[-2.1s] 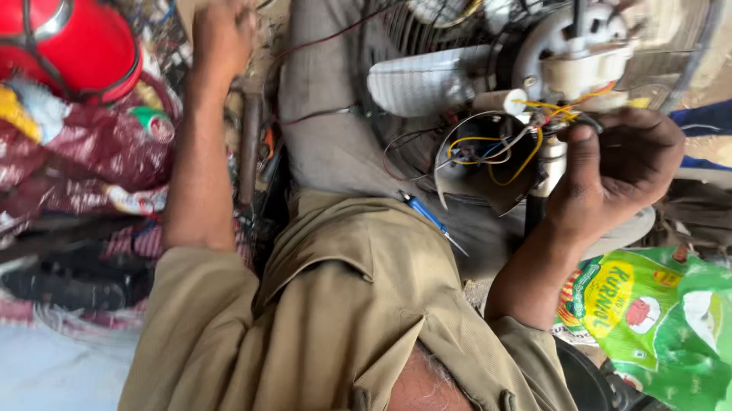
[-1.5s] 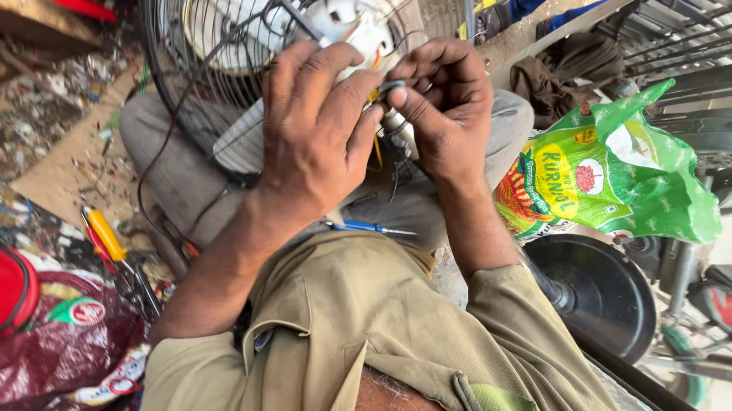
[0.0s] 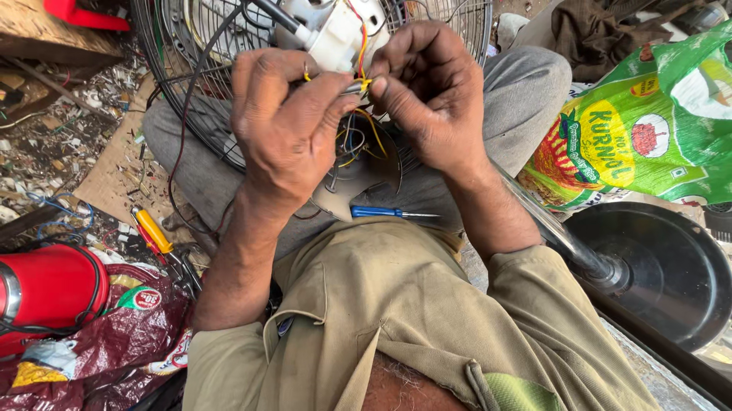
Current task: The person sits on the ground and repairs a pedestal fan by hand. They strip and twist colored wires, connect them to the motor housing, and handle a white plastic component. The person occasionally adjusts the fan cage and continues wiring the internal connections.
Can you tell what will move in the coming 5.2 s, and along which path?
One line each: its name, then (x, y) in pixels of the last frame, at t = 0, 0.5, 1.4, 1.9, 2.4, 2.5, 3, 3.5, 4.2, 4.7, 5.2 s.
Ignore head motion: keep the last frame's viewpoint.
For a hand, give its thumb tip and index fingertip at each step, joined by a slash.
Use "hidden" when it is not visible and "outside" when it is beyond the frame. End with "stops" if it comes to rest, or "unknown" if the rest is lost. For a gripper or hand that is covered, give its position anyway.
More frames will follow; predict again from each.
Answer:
bunch of yellow and red wires with black sleeves: (363, 86) (361, 89) (386, 79) (377, 87) (362, 85) (359, 86) (355, 90) (348, 93) (353, 96) (360, 96) (351, 91)
left hand: (363, 98)/(343, 76) (368, 102)/(351, 79) (365, 91)/(364, 82) (363, 95)/(360, 84) (341, 104)/(343, 93) (340, 108)/(341, 96) (346, 102)/(348, 93) (338, 102)/(334, 90) (344, 104)/(334, 92) (335, 91)/(352, 54) (341, 88)/(312, 49)
right hand: (377, 87)/(396, 60) (383, 93)/(405, 73) (403, 70)/(411, 38) (389, 80)/(391, 55) (375, 94)/(386, 77) (370, 97)/(384, 73) (358, 105)/(373, 83) (370, 106)/(372, 83) (371, 100)/(380, 73) (368, 100)/(378, 92) (368, 99)/(384, 82)

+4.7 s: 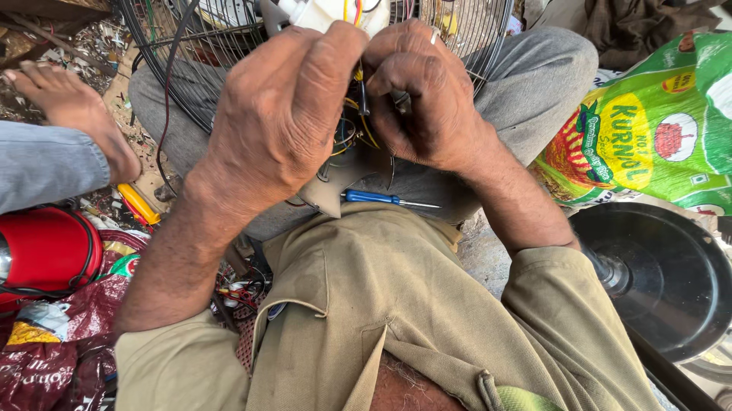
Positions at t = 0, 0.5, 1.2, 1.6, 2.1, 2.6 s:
left hand: (332, 70)/(350, 30) (339, 66)/(305, 20) (341, 74)/(348, 41) (339, 87)/(343, 66) (352, 88)/(363, 69) (353, 84)/(361, 70)
right hand: (370, 81)/(379, 75) (371, 79)/(388, 62) (371, 91)/(394, 73) (371, 86)/(401, 58) (373, 76)/(405, 42) (375, 68)/(401, 34)

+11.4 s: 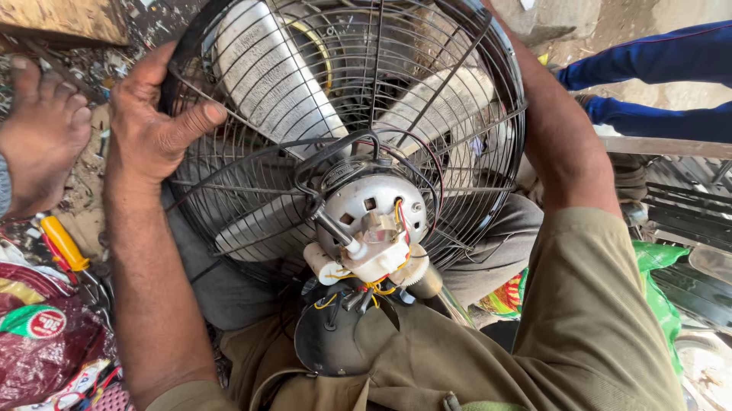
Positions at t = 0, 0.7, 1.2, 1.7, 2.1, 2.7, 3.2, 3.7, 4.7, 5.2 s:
pedestal fan with wire cage: (357, 171) (375, 212) (392, 249) (399, 270) (408, 310) (437, 340) stops
bunch of yellow and red wires with black sleeves: (368, 291) (368, 291) (368, 291) (403, 286) (393, 316) (417, 295) (431, 283) (414, 295) stops

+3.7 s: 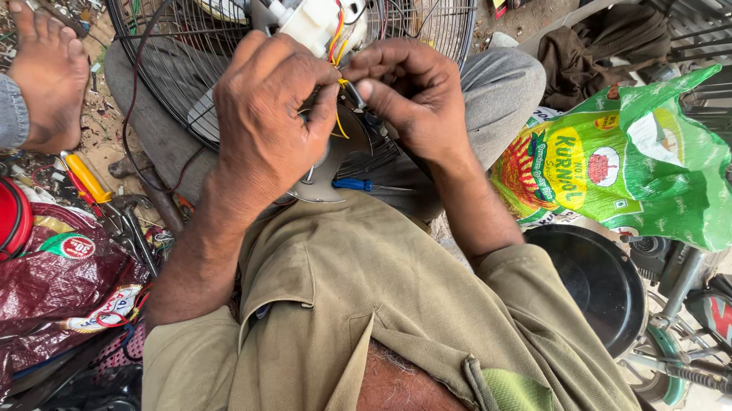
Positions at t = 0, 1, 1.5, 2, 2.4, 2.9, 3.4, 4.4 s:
bunch of yellow and red wires with black sleeves: (344, 83) (348, 78) (347, 80) (342, 74) (343, 78) (354, 68) (352, 77) (359, 80)
left hand: (329, 86)/(325, 85) (315, 76)/(307, 70) (332, 82)/(325, 77) (325, 70)/(309, 45) (336, 81)/(314, 74) (340, 86)/(328, 73) (328, 72)/(323, 71) (352, 75)/(353, 61)
right hand: (364, 89)/(366, 59) (365, 83)/(377, 63) (362, 84)/(381, 73) (356, 77)/(386, 65) (359, 89)/(380, 59) (376, 68)/(390, 37) (368, 95)/(386, 47) (363, 89)/(382, 63)

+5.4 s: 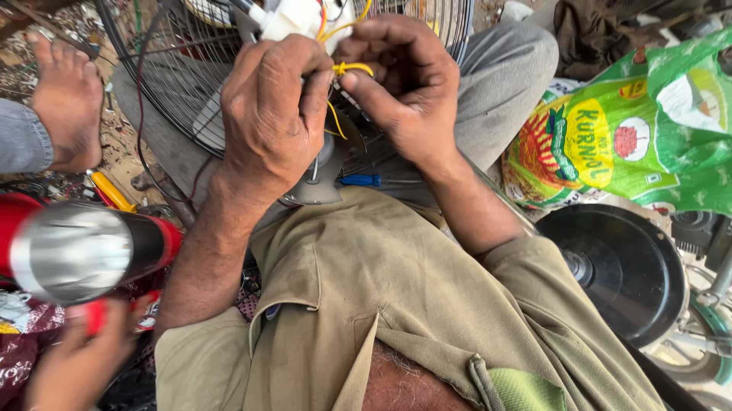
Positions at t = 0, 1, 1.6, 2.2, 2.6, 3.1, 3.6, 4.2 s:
bunch of yellow and red wires with black sleeves: (341, 69) (347, 68) (312, 51) (309, 44) (313, 74) (320, 69) stops
left hand: (327, 68)/(317, 55) (338, 69)/(334, 43) (295, 41)/(301, 30) (280, 32)/(286, 21) (305, 71)/(299, 51) (301, 71)/(312, 54) (308, 70)/(299, 49) (304, 55)/(302, 46)
right hand: (354, 81)/(370, 39) (374, 83)/(396, 25) (336, 74)/(348, 7) (331, 68)/(343, 33) (316, 85)/(327, 37) (333, 75)/(342, 34) (334, 84)/(346, 45) (341, 74)/(357, 37)

